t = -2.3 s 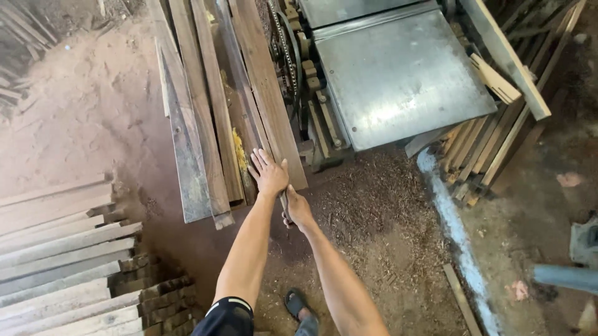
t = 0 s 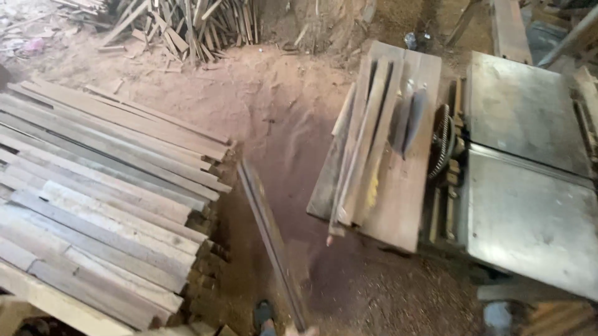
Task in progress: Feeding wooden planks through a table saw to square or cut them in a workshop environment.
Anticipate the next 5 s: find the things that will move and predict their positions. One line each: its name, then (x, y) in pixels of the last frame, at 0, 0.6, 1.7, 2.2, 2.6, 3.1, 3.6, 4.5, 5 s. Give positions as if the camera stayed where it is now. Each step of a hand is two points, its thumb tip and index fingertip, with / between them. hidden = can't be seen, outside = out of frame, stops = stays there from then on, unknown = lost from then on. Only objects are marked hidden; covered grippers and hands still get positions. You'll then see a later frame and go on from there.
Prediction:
long brown wooden plank: (364, 140) (364, 140) (396, 142) (384, 220) (392, 256) (399, 300) (402, 293) (403, 254) (407, 234)
left hand: (321, 304)/(313, 294) (262, 199)/(244, 196) (344, 269)/(337, 259) (353, 262)/(362, 272) (385, 327)/(384, 331) outside outside/(379, 326) outside/(376, 300) (397, 319)/(377, 286)
right hand: (336, 315)/(335, 311) (301, 198)/(298, 201) (364, 221)/(374, 227) (367, 322)/(350, 327) outside outside outside outside outside

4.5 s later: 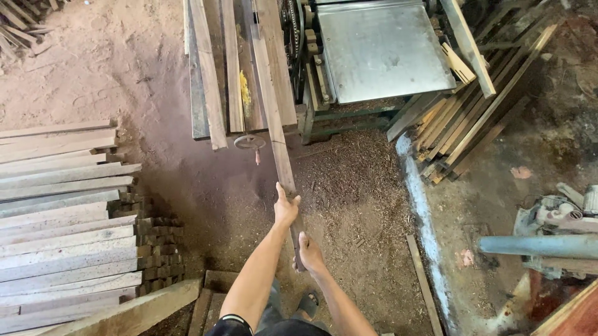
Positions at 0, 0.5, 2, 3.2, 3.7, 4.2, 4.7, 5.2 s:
long brown wooden plank: (277, 135) (274, 117) (277, 86) (279, 63) (280, 59) (281, 57) (287, 98) (313, 196)
left hand: (299, 198)/(274, 183) (295, 186)/(271, 172) (293, 146)/(270, 133) (290, 121)/(268, 108) (288, 112)/(267, 99) (291, 102)/(268, 90) (305, 154)/(280, 140) (304, 204)/(288, 190)
right hand: (302, 232)/(298, 246) (298, 219)/(294, 233) (295, 174)/(291, 188) (294, 143)/(294, 159) (293, 131)/(290, 152) (295, 124)/(293, 148) (306, 184)/(306, 199) (350, 305)/(353, 310)

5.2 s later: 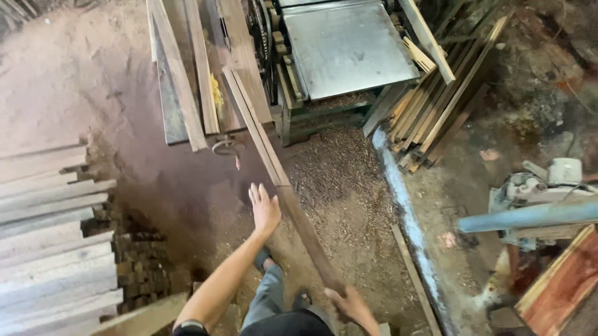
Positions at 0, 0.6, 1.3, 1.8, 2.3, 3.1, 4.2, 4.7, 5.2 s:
long brown wooden plank: (282, 187) (398, 210) (277, 178) (268, 171) (262, 154) (258, 128) (250, 101) (247, 86) (246, 76)
left hand: (276, 198)/(260, 184) (345, 208)/(341, 198) (279, 170)/(276, 170) (298, 224)/(263, 208) (287, 212)/(260, 196) (281, 189)/(257, 177) (273, 159)/(250, 148) (269, 142)/(246, 131) (266, 131)/(244, 121)
right hand: (326, 291)/(331, 296) (446, 292)/(453, 271) (312, 294)/(312, 300) (299, 261)/(291, 270) (290, 245)/(280, 255) (282, 219)/(276, 232) (274, 186)/(268, 199) (269, 168)/(263, 179) (267, 154)/(261, 166)

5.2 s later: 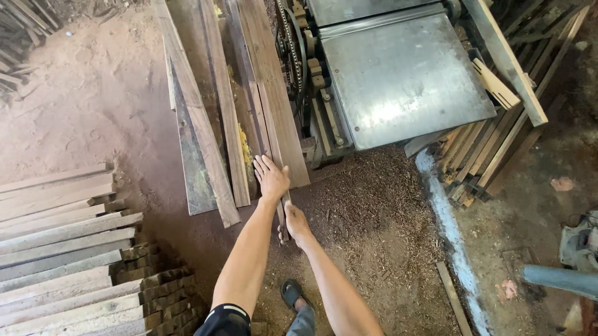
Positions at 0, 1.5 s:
long brown wooden plank: (262, 107) (242, 186)
left hand: (287, 168)/(260, 156) (302, 281)/(291, 271)
right hand: (288, 201)/(281, 212) (331, 324)/(339, 301)

